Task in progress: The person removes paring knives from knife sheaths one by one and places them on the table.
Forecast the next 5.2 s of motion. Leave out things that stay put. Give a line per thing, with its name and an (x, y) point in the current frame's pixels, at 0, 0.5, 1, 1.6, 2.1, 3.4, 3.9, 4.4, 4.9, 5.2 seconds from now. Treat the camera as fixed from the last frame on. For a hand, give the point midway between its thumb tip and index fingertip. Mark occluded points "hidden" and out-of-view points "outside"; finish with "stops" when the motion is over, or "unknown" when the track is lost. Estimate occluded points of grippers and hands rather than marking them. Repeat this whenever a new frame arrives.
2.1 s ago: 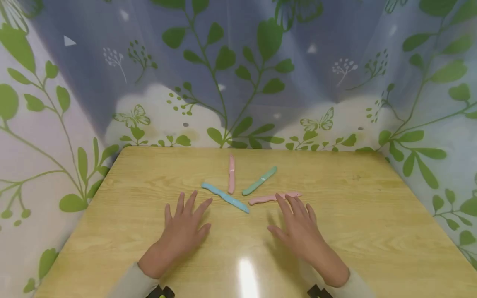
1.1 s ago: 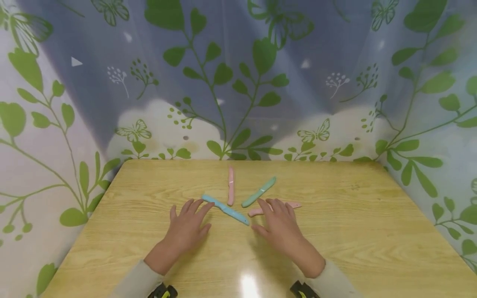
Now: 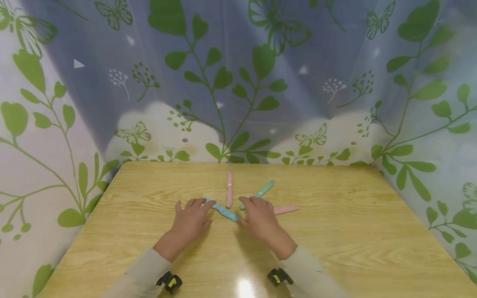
blue-handled paring knife: (219, 208) (219, 208) (219, 208) (219, 208) (219, 209) (217, 215) (216, 216) (219, 216) (225, 219) (230, 221)
blue knife sheath: (232, 216) (232, 216) (232, 216) (230, 216) (229, 215) (229, 219) (229, 219) (234, 219) (242, 224) (248, 225)
left hand: (215, 208) (215, 206) (215, 205) (215, 205) (214, 205) (211, 210) (211, 211) (213, 210) (219, 214) (221, 217)
right hand: (238, 207) (235, 207) (234, 207) (231, 209) (230, 209) (235, 211) (234, 213) (237, 217) (244, 220) (247, 222)

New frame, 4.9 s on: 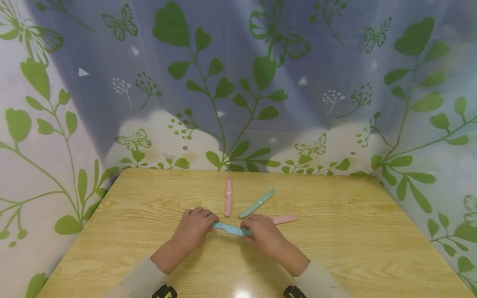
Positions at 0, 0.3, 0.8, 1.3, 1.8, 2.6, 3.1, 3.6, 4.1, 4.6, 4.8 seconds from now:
blue-handled paring knife: (224, 228) (229, 229) (233, 239) (232, 246) (235, 245) (237, 243) (237, 243) (236, 248) (237, 251) (237, 255) (236, 255)
blue knife sheath: (241, 233) (247, 234) (252, 243) (252, 246) (256, 237) (252, 224) (250, 222) (243, 224) (239, 226) (237, 229) (236, 229)
left hand: (218, 222) (220, 225) (222, 235) (223, 245) (225, 246) (232, 250) (234, 248) (236, 255) (238, 254) (238, 244) (238, 243)
right hand: (243, 229) (246, 230) (250, 241) (252, 242) (254, 230) (251, 215) (249, 212) (242, 211) (240, 214) (237, 216) (236, 216)

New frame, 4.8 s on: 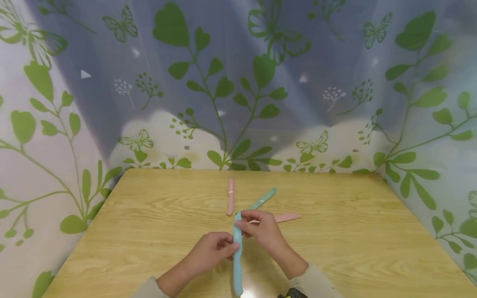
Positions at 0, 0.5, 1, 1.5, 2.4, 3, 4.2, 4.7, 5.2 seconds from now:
blue-handled paring knife: (238, 253) (239, 256) (237, 252) (236, 250) (237, 244) (238, 241) (247, 239) (248, 240) (249, 242)
blue knife sheath: (238, 228) (237, 230) (233, 228) (228, 225) (220, 225) (216, 229) (224, 236) (227, 240) (229, 241)
left hand: (240, 241) (240, 242) (237, 237) (235, 233) (231, 229) (230, 231) (227, 231) (231, 237) (230, 237)
right hand: (238, 215) (237, 217) (239, 220) (242, 229) (240, 242) (240, 241) (249, 237) stops

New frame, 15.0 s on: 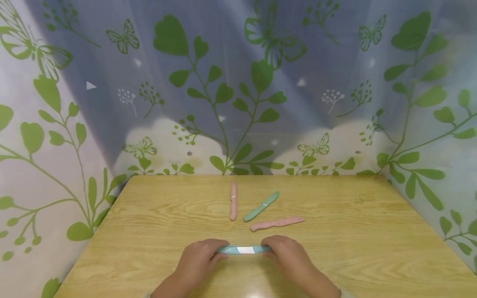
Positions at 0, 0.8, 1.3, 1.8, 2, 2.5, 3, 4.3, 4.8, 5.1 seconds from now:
blue-handled paring knife: (258, 249) (260, 247) (257, 244) (254, 232) (249, 226) (236, 224) (224, 223) (205, 221) (198, 221) (196, 225)
blue knife sheath: (225, 249) (218, 245) (213, 243) (211, 240) (210, 236) (211, 232) (206, 229) (186, 231) (182, 231) (180, 234)
right hand: (262, 247) (264, 245) (260, 245) (255, 234) (251, 230) (236, 227) (225, 227) (207, 223) (200, 222) (198, 224)

